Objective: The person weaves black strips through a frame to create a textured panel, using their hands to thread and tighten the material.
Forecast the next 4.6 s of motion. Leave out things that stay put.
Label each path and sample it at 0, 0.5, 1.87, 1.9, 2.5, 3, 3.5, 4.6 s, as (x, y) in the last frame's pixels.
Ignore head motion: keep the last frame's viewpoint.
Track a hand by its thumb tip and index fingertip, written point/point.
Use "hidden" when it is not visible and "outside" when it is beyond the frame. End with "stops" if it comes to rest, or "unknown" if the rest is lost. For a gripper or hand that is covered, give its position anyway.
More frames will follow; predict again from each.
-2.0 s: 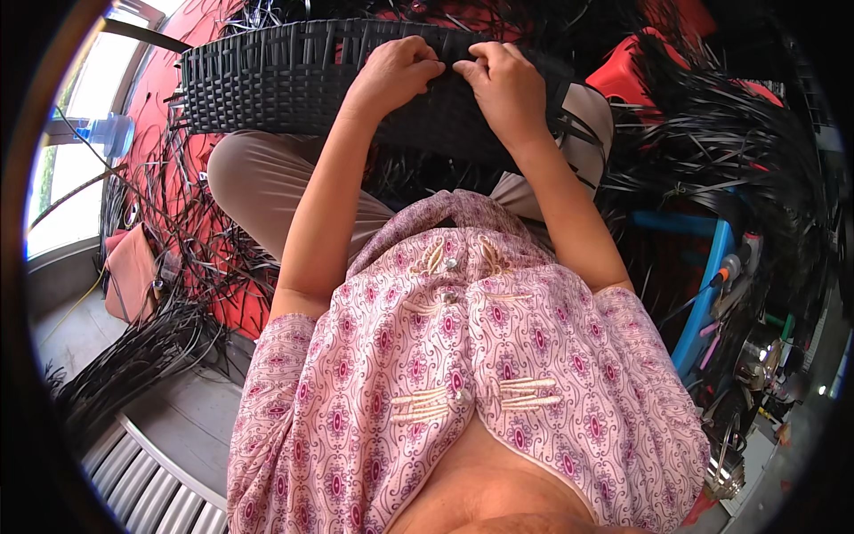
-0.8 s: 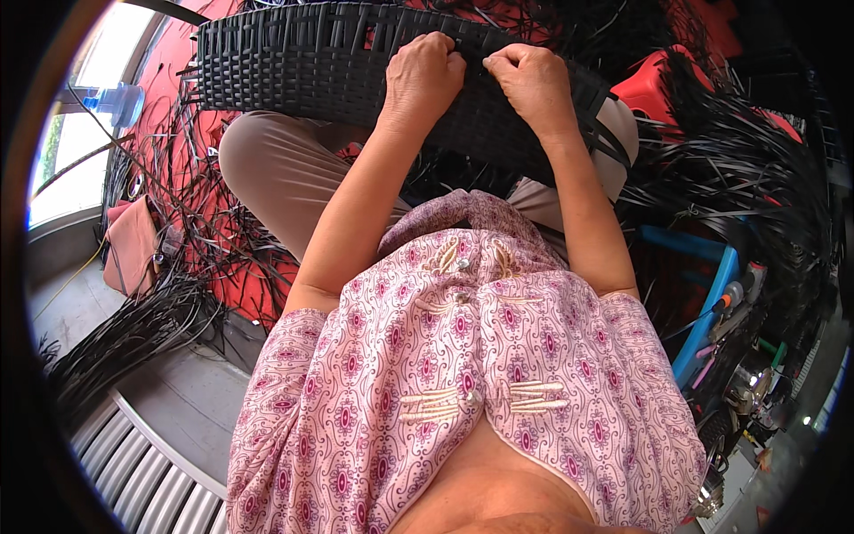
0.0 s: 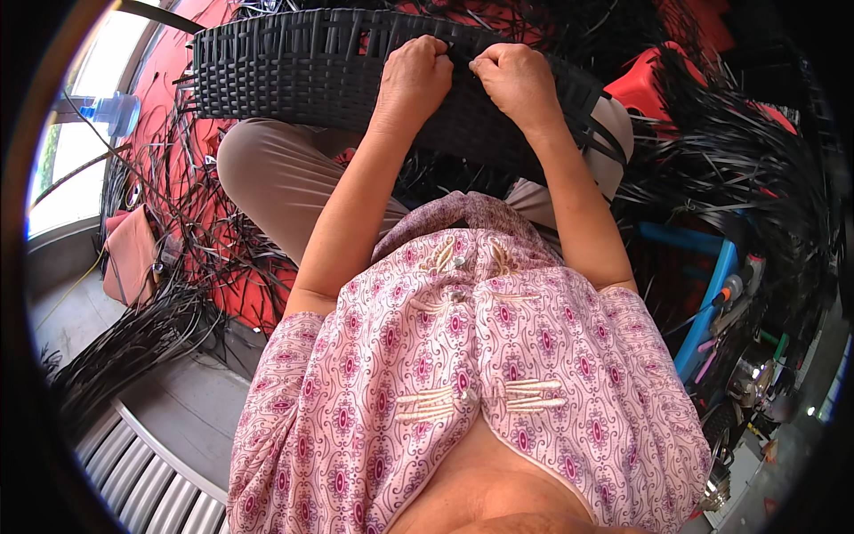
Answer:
black woven panel on frame: (400, 84) (398, 85) (396, 81) (395, 81) (389, 77) (368, 82) (390, 87) (388, 83)
black weaving strip: (460, 59) (456, 60) (456, 56) (455, 56) (420, 47) (395, 13) (432, 49) (428, 55)
left hand: (444, 55)/(437, 45) (443, 60)/(435, 54) (445, 56)/(443, 50) (445, 56)/(443, 50) (393, 47)/(393, 47) (380, 8)/(372, 11) (418, 51)/(404, 46) (421, 59)/(410, 52)
right hand: (474, 59)/(480, 63) (465, 58)/(472, 60) (466, 60)/(465, 52) (464, 59)/(465, 52) (454, 77)/(462, 41) (407, 22)/(395, 17) (444, 45)/(448, 47) (436, 48)/(442, 55)

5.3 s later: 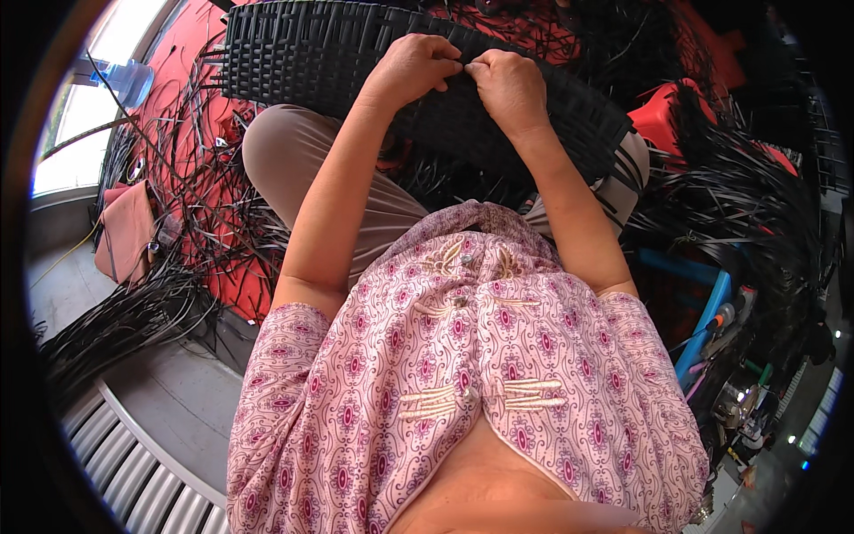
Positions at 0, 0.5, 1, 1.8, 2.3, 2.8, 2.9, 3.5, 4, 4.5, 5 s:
black woven panel on frame: (430, 88) (421, 85) (421, 84) (429, 91) (427, 87) (423, 86) (424, 84) (405, 86) (418, 83) stops
black weaving strip: (463, 65) (437, 43) (443, 37) (434, 55) (429, 53) (427, 50) (429, 47) (359, 5) (414, 28) (407, 45) (401, 45)
left hand: (460, 68)/(455, 57) (406, 35)/(404, 33) (417, 40)/(413, 37) (422, 47)/(418, 38) (417, 47)/(422, 42) (419, 44)/(418, 34) (420, 41)/(417, 30) outside (392, 39)/(381, 34) (393, 48)/(383, 35) (384, 44)/(386, 33)
right hand: (469, 67)/(479, 68) (451, 64)/(464, 33) (465, 40)/(459, 45) (442, 56)/(450, 63) (436, 54)/(445, 56) (434, 53)/(442, 54) (433, 52)/(443, 54) (369, 1)/(361, 3) (425, 20)/(423, 28) (413, 35)/(419, 41) (413, 40)/(422, 44)

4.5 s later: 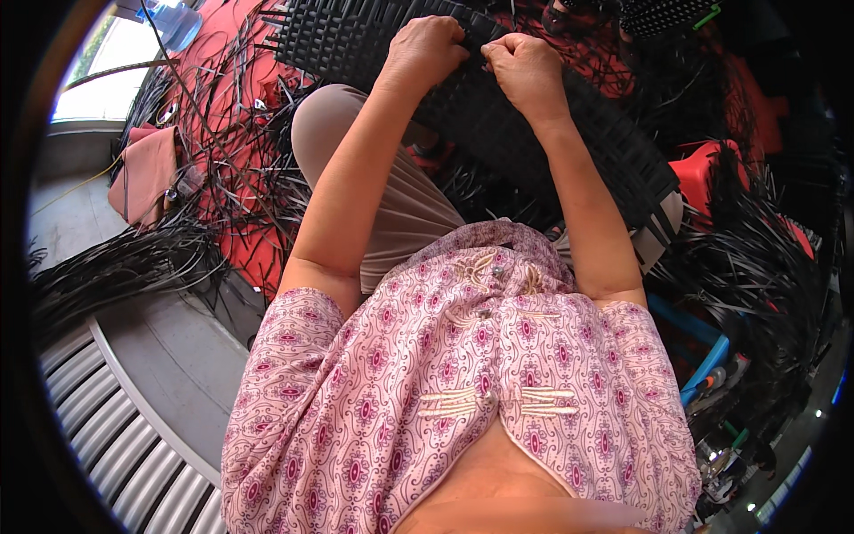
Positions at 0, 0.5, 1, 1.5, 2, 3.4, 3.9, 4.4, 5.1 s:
black weaving strip: (476, 51) (470, 49) (467, 47) (451, 36) (411, 0) (443, 36) (435, 31) (390, 6) (421, 15)
left hand: (462, 51)/(453, 34) (453, 45)/(456, 33) (454, 43)/(457, 29) (426, 27)/(422, 26) outside (430, 33)/(428, 27) (425, 28)/(420, 26) outside (397, 12)/(394, 5)
right hand: (486, 44)/(490, 51) (484, 48)/(491, 54) (474, 45)/(483, 45) (473, 61)/(481, 36) (446, 10)/(435, 7) (455, 35)/(465, 38) (449, 32)/(458, 33) (428, 6)/outside (431, 16)/(433, 23)

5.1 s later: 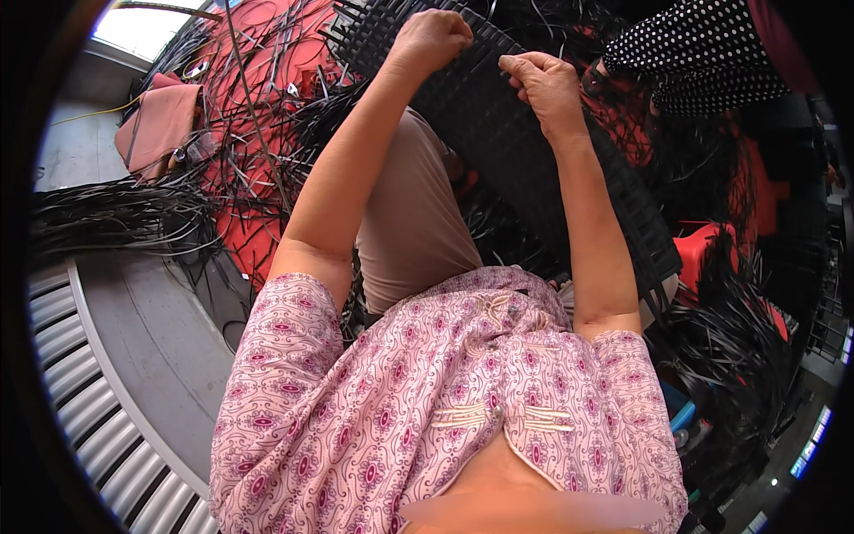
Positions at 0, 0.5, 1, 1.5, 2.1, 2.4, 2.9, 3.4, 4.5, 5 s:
black woven panel on frame: (523, 136) (523, 140) (524, 140) (523, 139) (521, 126) (514, 119) (519, 128) (520, 129) (517, 124) (512, 124)
black weaving strip: (490, 52) (481, 58) (474, 57) (469, 53) (435, 20) outside (470, 38) (458, 38) (445, 36) hidden
left hand: (466, 41)/(464, 33) (467, 54)/(465, 38) (462, 49)/(466, 39) (460, 52)/(462, 47) outside outside (451, 40)/(444, 30) (439, 35)/(447, 29) (441, 29)/(438, 29) (376, 10)/(371, 10)
right hand: (504, 58)/(502, 65) (492, 61)/(495, 64) (484, 58)/(490, 59) (477, 51)/(489, 55) (474, 10)/(475, 1) (455, 2)/(447, 7) (483, 34)/(486, 44) (469, 40)/(485, 42) (453, 34)/(468, 38) (594, 95)/(607, 94)

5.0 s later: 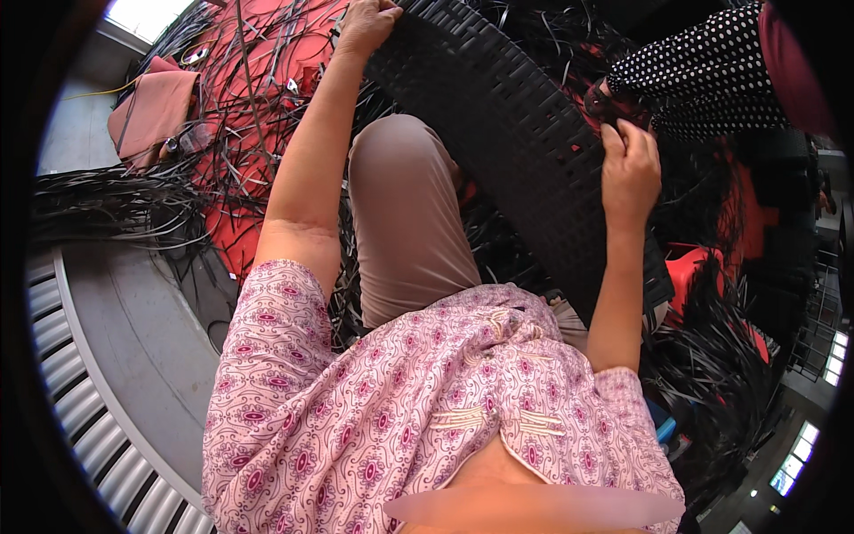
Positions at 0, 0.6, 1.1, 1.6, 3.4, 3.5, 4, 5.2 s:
black woven panel on frame: (523, 144) (546, 141) (593, 210) (629, 256) (608, 232) (607, 232) (606, 230) (618, 241)
black weaving strip: hidden hidden hidden hidden (559, 150) (558, 147) (548, 141) (551, 114)
left hand: (394, 11)/(389, 10) (422, 7)/(414, 5) (469, 107)/(463, 105) (451, 84)/(451, 84) (550, 145)/(531, 132) (547, 143)/(529, 131) (538, 136)/(528, 125) (533, 105)/(526, 102)
right hand: (609, 127)/(621, 126) (654, 180)/(663, 206) (709, 226)/(708, 245) (643, 146)/(641, 127) (573, 152)/(572, 166) (573, 151)/(573, 164) (563, 146)/(565, 152) (554, 141)/(561, 112)

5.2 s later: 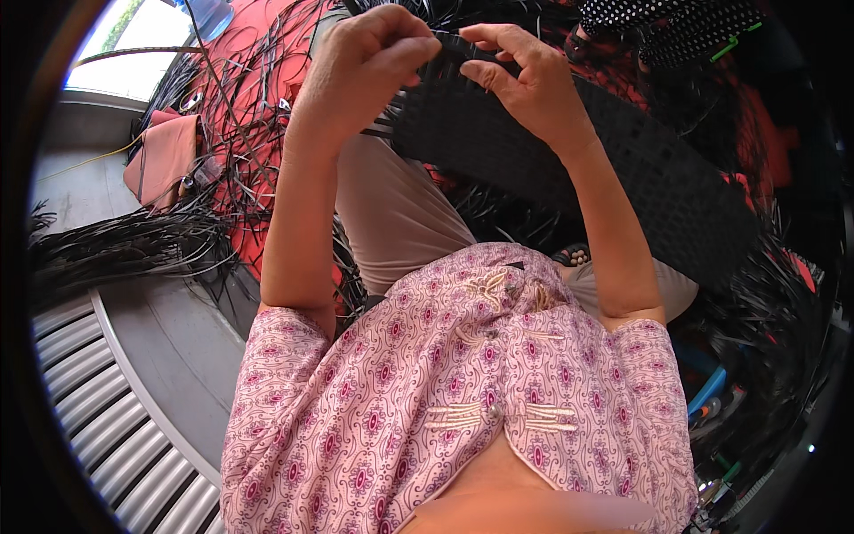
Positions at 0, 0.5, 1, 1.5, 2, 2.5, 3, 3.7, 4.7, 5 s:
black woven panel on frame: (576, 147) (575, 140) (579, 146) (581, 149) (579, 143) (559, 139) (566, 145) stops
black weaving strip: (454, 44) (474, 47) (470, 71) (457, 69) (446, 73) (399, 32) (434, 52) (435, 56) (425, 63) (419, 60)
left hand: (424, 41)/(424, 42) (439, 36)/(437, 34) (453, 69)/(441, 63) (449, 68)/(439, 57) (435, 65)/(429, 66) (381, 29)/(383, 32) (424, 64)/(408, 59) (419, 60)/(412, 51) (414, 59)/(418, 54) (412, 59)/(420, 51)
right hand: (470, 68)/(470, 41) (491, 51)/(489, 60) (486, 69)/(491, 83) (469, 68)/(480, 72) (459, 71)/(472, 60) (409, 44)/(406, 25) (443, 45)/(440, 50) (440, 54)/(444, 50) (437, 61)/(447, 58) (428, 59)/(440, 57)

